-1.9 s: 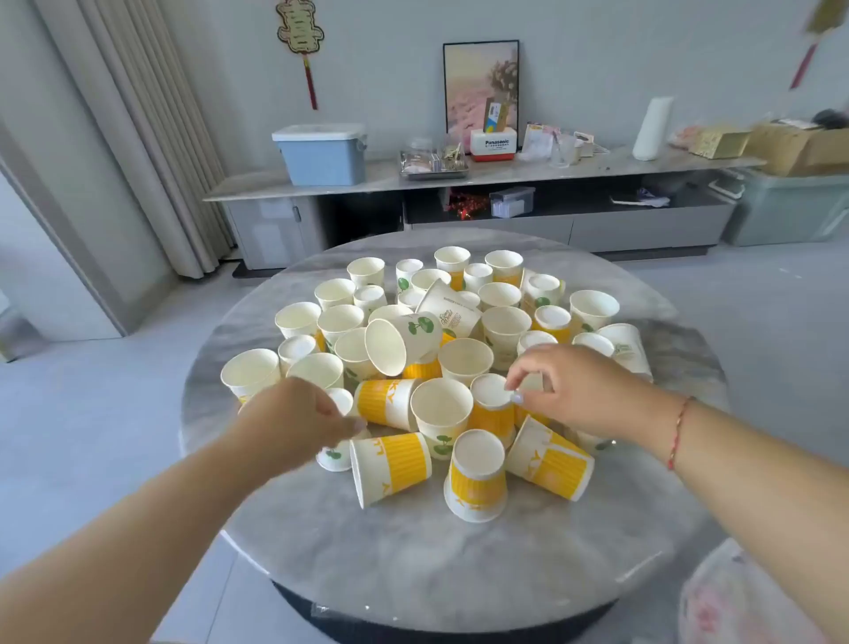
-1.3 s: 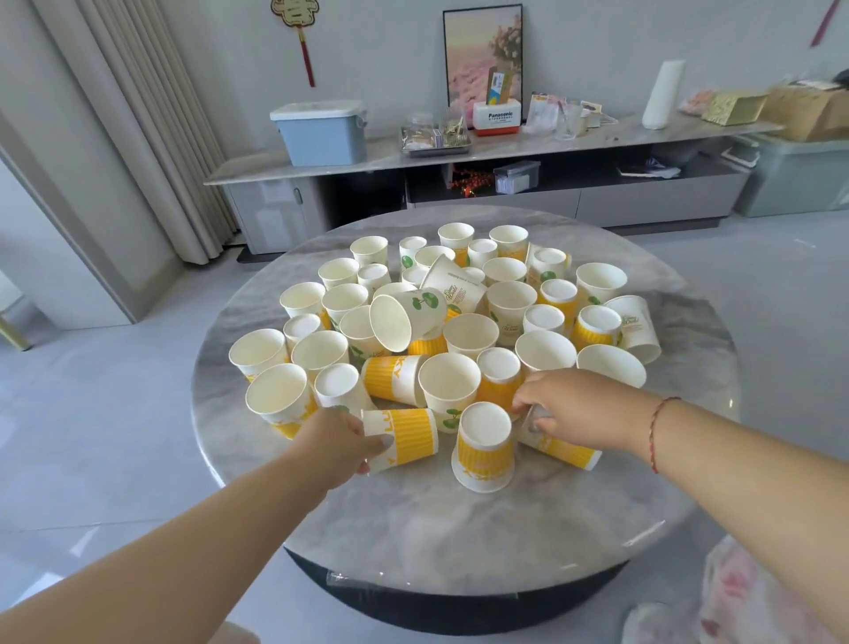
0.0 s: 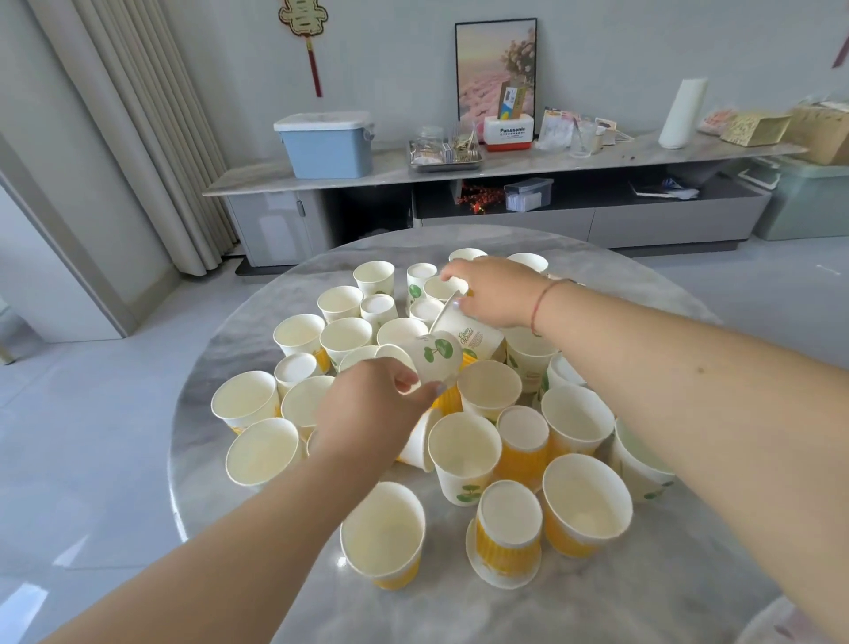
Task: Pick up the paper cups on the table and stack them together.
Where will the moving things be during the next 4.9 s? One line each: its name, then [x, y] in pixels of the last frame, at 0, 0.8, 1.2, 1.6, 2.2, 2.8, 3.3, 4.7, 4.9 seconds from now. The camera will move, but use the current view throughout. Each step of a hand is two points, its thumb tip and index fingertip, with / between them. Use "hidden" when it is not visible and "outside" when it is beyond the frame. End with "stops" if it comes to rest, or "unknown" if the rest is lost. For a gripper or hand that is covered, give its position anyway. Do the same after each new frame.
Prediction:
yellow paper cup: [385, 538] [385, 538] [385, 538] [385, 538] [385, 538] [385, 538] [385, 538] [437, 598] [457, 591]
yellow paper cup: [582, 509] [582, 509] [582, 509] [582, 509] [582, 509] [582, 509] [582, 509] [553, 585] [533, 585]
white cup with green print: [422, 361] [369, 468] [385, 515] [413, 580] [413, 580] [413, 580] [413, 580] hidden hidden
white cup with green print: [467, 328] [617, 487] [651, 535] [625, 619] [625, 619] [625, 619] [625, 619] hidden hidden
white cup with green print: [464, 458] [464, 458] [464, 458] [464, 458] [464, 458] [456, 426] [448, 426] [426, 536] [450, 534]
yellow paper cup: [507, 534] [507, 534] [507, 534] [507, 534] [507, 534] [497, 502] [552, 398] [561, 529] [536, 521]
left hand: [439, 372]/[414, 372] [341, 496]/[333, 501] [373, 531]/[364, 535] [415, 604]/[415, 471] [455, 511]/[449, 457] [435, 438]/[433, 437] [428, 424]/[416, 446] [459, 625]/[437, 462] [489, 626]/[447, 460]
right hand: [453, 296]/[441, 276] [610, 408]/[635, 443] [624, 432]/[708, 465] [576, 533]/[563, 428] [506, 562]/[522, 464] [471, 508]/[531, 471] [563, 448]/[559, 382] [551, 602]/[523, 457] [513, 565]/[504, 446]

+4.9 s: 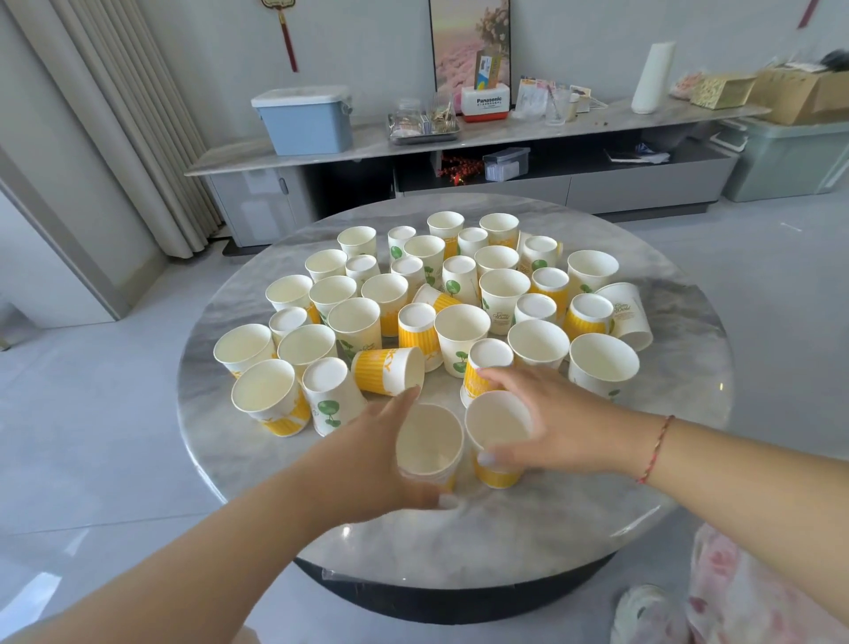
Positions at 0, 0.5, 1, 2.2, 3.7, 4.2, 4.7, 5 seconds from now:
yellow paper cup: [389, 372] [403, 369] [397, 310] [420, 436] [420, 436] hidden hidden hidden
yellow paper cup: [487, 368] [484, 367] [481, 311] [502, 422] [502, 422] hidden hidden hidden
white cup with green print: [333, 396] [333, 396] [333, 396] [333, 396] [374, 335] [430, 411] [421, 436] [421, 436]
yellow paper cup: [537, 345] [537, 345] [537, 345] [537, 345] [474, 308] [511, 398] [505, 423] [505, 423]
left hand: [457, 494]/[423, 379] [398, 387]/[404, 343] [408, 343]/[388, 293] [400, 376]/[380, 349] [416, 406]/[409, 348] [441, 472]/[435, 373] [309, 375]/[290, 358] [280, 396]/[269, 410]
right hand: [477, 449]/[471, 364] [474, 374]/[491, 332] [479, 314]/[491, 263] [518, 348]/[519, 330] [504, 323]/[520, 336] [527, 426]/[534, 422] [483, 334]/[470, 324] [478, 352]/[467, 347]

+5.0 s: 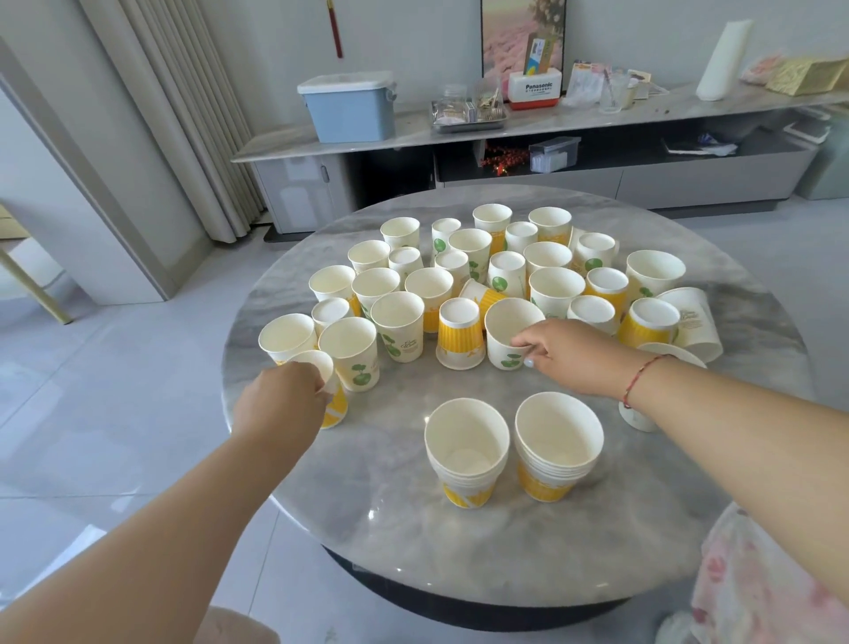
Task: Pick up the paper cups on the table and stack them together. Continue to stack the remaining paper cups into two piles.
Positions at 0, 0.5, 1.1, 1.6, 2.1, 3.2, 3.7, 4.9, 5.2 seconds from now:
yellow paper cup: [320, 389] [441, 373] [464, 437] [464, 437] hidden hidden hidden hidden hidden
white cup with green print: [512, 333] [556, 350] [559, 425] [559, 425] hidden hidden hidden hidden hidden
white cup with green print: [352, 353] [352, 353] [352, 353] [365, 340] [474, 418] [464, 447] [464, 447] hidden hidden
white cup with green print: [659, 382] [659, 382] [659, 382] [647, 369] [578, 398] [562, 429] [562, 429] hidden hidden
white cup with green print: [399, 325] [399, 325] [399, 325] [399, 325] [399, 325] [402, 305] [454, 366] [469, 443] [469, 443]
white cup with green print: [556, 291] [556, 291] [556, 291] [556, 291] [556, 291] [546, 288] [590, 340] [563, 426] [563, 426]
white cup with green print: [592, 313] [592, 313] [592, 313] [592, 313] [592, 313] [592, 313] hidden [573, 347] [572, 348]
left hand: [324, 389]/[313, 403] [427, 391]/[418, 399] [398, 361]/[402, 359] [357, 348]/[355, 359] [469, 450]/[459, 442] [394, 308]/[392, 316] [453, 365]/[420, 375] [478, 344]/[480, 287] [462, 350]/[441, 306]
right hand: [528, 355]/[515, 349] [591, 356]/[598, 363] [635, 354]/[639, 368] [647, 366]/[689, 381] [598, 416]/[603, 416] [567, 295]/[567, 305] [629, 342]/[639, 349] [559, 334]/[561, 298] [580, 345]/[566, 308]

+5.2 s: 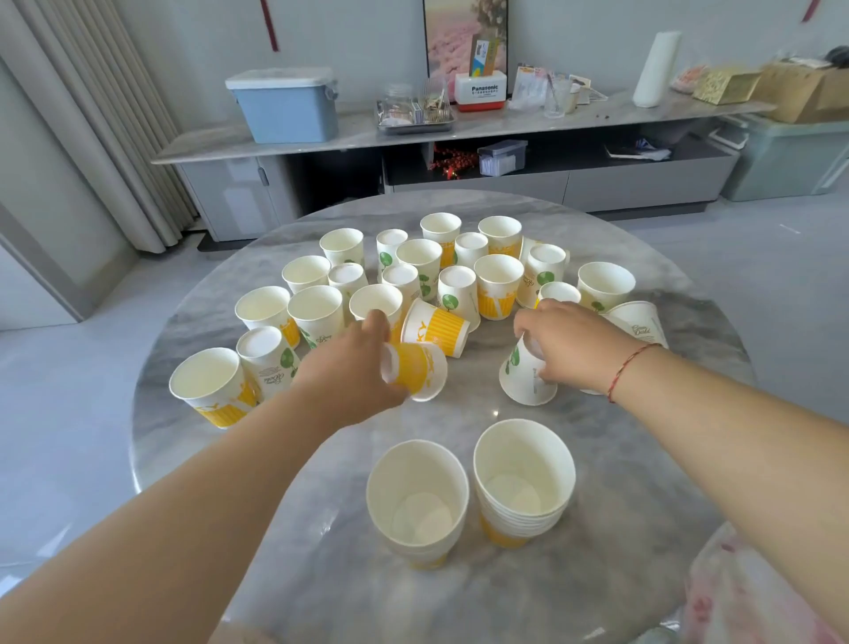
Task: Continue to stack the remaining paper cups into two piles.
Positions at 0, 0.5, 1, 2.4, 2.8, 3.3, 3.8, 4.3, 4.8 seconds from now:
yellow paper cup: [414, 369] [396, 292] [400, 433] [418, 435] [418, 435] [418, 435] hidden hidden hidden
white cup with green print: [528, 370] [500, 263] [558, 421] [505, 415] [505, 415] [505, 415] hidden hidden hidden
yellow paper cup: [436, 328] [436, 328] [436, 328] [435, 328] [450, 332] [436, 265] [410, 402] [419, 430] [419, 430]
yellow paper cup: [643, 395] [643, 395] [643, 395] [592, 359] [578, 377] [546, 264] [509, 398] [507, 411] [507, 411]
yellow paper cup: [215, 386] [215, 386] [215, 386] [215, 386] [215, 386] [215, 386] [215, 386] [237, 398] [258, 409]
yellow paper cup: [557, 296] [557, 296] [557, 296] [557, 296] [557, 296] [557, 296] [557, 296] [557, 319] [548, 324]
left hand: [410, 384]/[384, 335] [407, 337]/[422, 314] [431, 534]/[416, 417] [413, 344]/[402, 311] [424, 328]/[426, 341] [418, 264]/[413, 277] [382, 431]/[385, 432] [269, 373]/[254, 353] [239, 367]/[235, 383]
right hand: [536, 369]/[520, 329] [519, 337]/[489, 276] [577, 552]/[512, 412] [578, 338]/[599, 312] [567, 376]/[581, 337] [550, 312]/[553, 250] [493, 445]/[488, 333] [549, 314]/[561, 289] [544, 322]/[556, 278]

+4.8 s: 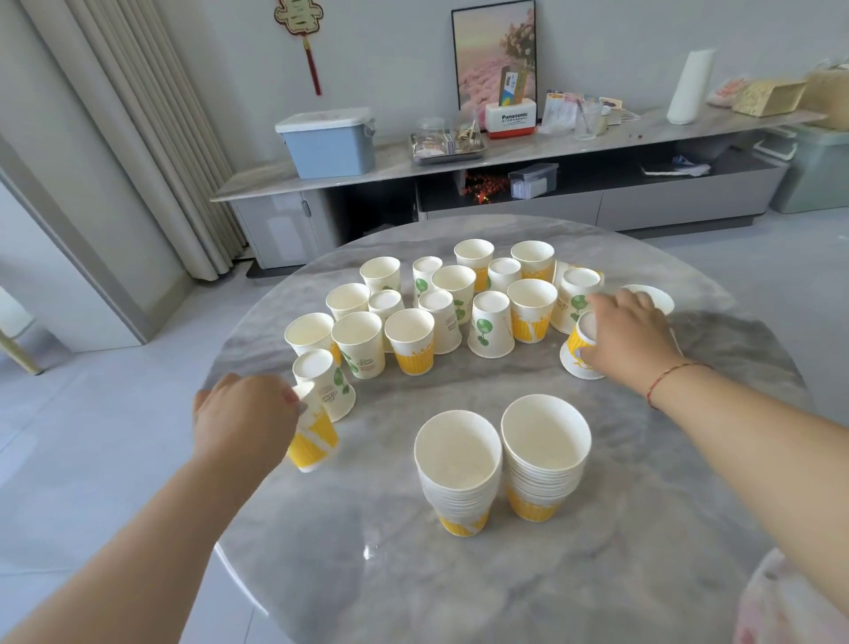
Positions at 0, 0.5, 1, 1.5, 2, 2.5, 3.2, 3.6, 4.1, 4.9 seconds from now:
yellow paper cup: [308, 429] [394, 364] [448, 373] [458, 449] [458, 449] [458, 449] [458, 449] [458, 449] hidden hidden
yellow paper cup: [584, 348] [547, 312] [543, 368] [546, 434] [546, 434] [546, 434] [546, 434] [546, 434] hidden hidden
white cup with green print: [325, 384] [325, 384] [325, 384] [325, 384] [325, 386] [320, 379] [304, 274] [373, 317] [452, 427] [459, 430]
white cup with green print: [685, 362] [685, 362] [685, 362] [685, 362] [587, 391] [595, 378] [597, 371] [582, 394] [554, 428] [549, 424]
left hand: [292, 389]/[288, 404] [379, 382]/[380, 386] [428, 395]/[429, 404] [435, 433]/[431, 436] [343, 386]/[298, 356] [334, 370]/[288, 364] [301, 322]/[356, 301] [410, 401]/[434, 318] [478, 519]/[458, 402] [385, 420]/[368, 370]
right hand: [579, 346]/[591, 303] [539, 322]/[568, 288] [525, 429]/[508, 332] [619, 295]/[615, 286] [565, 388]/[573, 352] [573, 376]/[589, 341] [605, 388]/[595, 309] [591, 404]/[577, 331] [545, 460]/[541, 360] [591, 318]/[597, 293]

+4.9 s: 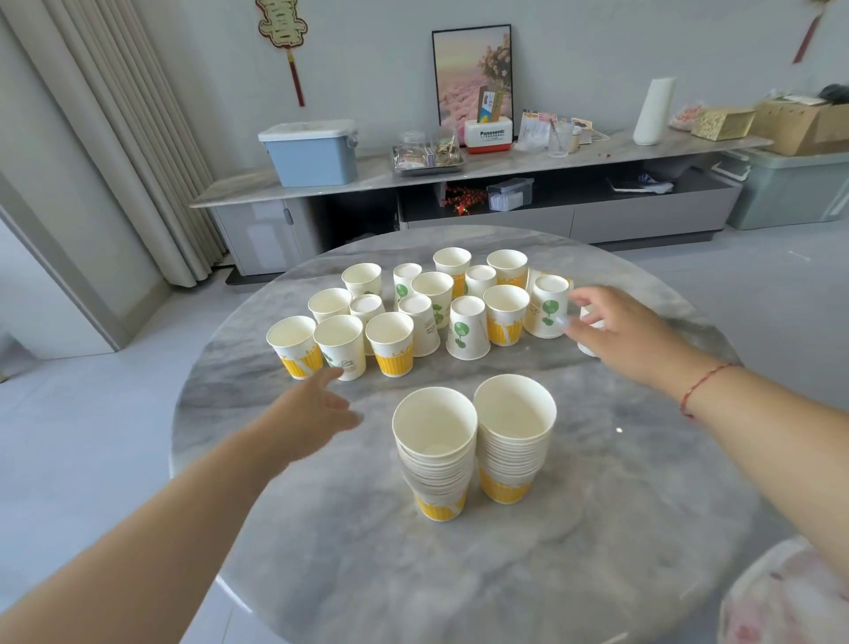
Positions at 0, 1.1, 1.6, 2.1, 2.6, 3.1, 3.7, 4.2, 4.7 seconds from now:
white cup with green print: [341, 345] [424, 379] [433, 420] [433, 420] [433, 420] hidden hidden hidden hidden
white cup with green print: [592, 333] [522, 345] [514, 400] [514, 400] [514, 400] hidden hidden hidden hidden
yellow paper cup: [391, 343] [391, 343] [391, 343] [401, 337] [394, 307] [433, 418] stops
yellow paper cup: [505, 315] [505, 315] [505, 315] [508, 304] [523, 297] [514, 400] stops
white cup with green print: [419, 324] [419, 324] [419, 324] [419, 324] [419, 324] [419, 324] [424, 327] [411, 284] [418, 300]
white cup with green print: [467, 327] [467, 327] [467, 327] [467, 327] [467, 327] [467, 327] [464, 331] [486, 286] [509, 305]
left hand: [364, 416]/[348, 369] [410, 397]/[393, 381] [411, 360]/[411, 368] [397, 338]/[395, 342] [373, 310]/[361, 307] [402, 361]/[401, 336] [424, 322]/[415, 281] [411, 280]/[384, 290] [455, 349]/[445, 299]
right hand: [556, 318]/[562, 295] [551, 333]/[564, 343] [542, 332]/[535, 353] [511, 329]/[516, 332] [547, 279]/[552, 297] [535, 320]/[531, 342] [462, 326]/[450, 296] [486, 284]/[513, 263] [506, 347]/[483, 282]

